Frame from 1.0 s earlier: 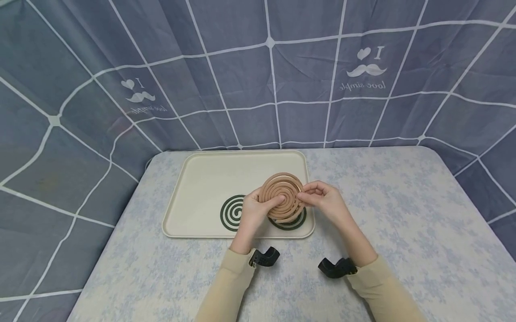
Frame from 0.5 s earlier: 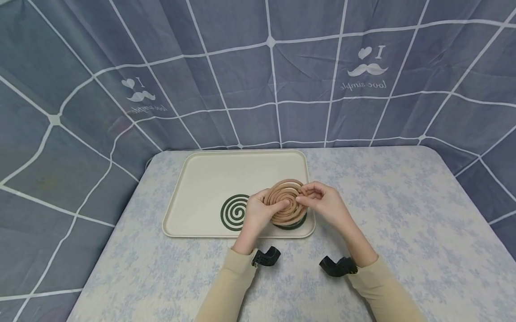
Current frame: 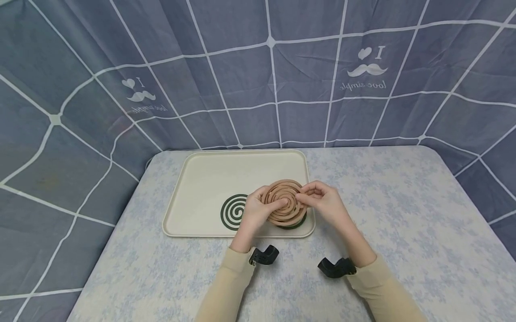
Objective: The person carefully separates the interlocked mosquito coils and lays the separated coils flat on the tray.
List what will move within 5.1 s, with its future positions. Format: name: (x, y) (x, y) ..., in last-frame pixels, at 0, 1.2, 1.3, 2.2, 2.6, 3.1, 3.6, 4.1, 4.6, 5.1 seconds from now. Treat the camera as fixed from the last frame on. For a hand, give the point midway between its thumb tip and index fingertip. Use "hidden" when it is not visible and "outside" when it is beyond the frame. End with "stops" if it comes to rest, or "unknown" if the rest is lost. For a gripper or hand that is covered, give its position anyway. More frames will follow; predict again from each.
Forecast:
tan spiral mosquito coil: (284, 201) (285, 200) (280, 194) (286, 198) (285, 204) (283, 195) (287, 204) (286, 194) (284, 191) (283, 190)
tan spiral mosquito coil: (285, 202) (286, 201) (282, 196) (287, 203) (287, 211) (284, 201) (289, 211) (287, 198) (289, 192) (290, 187)
left hand: (282, 194) (281, 194) (276, 188) (279, 196) (277, 191) (270, 181) (280, 191) (270, 181) stops
right hand: (296, 195) (294, 192) (292, 192) (295, 199) (294, 206) (295, 203) (300, 210) (297, 205) (297, 198) (298, 193)

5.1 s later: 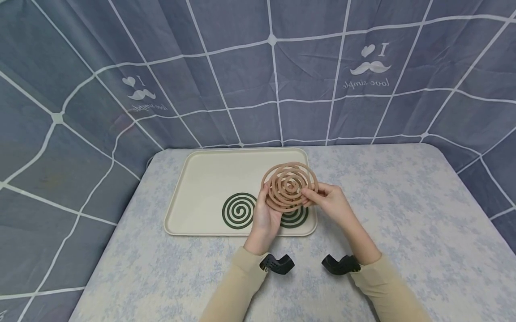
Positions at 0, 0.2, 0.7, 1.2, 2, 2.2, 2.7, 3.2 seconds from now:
tan spiral mosquito coil: (285, 189) (282, 188) (278, 185) (266, 182) (247, 167) (247, 168) (248, 177) (248, 176)
tan spiral mosquito coil: (292, 186) (293, 183) (299, 178) (301, 174) (292, 158) (292, 158) (290, 163) (291, 164)
left hand: (268, 180) (266, 180) (262, 179) (245, 180) (227, 163) (229, 163) (229, 168) (239, 181)
right hand: (300, 193) (298, 189) (300, 185) (303, 179) (295, 162) (295, 163) stops

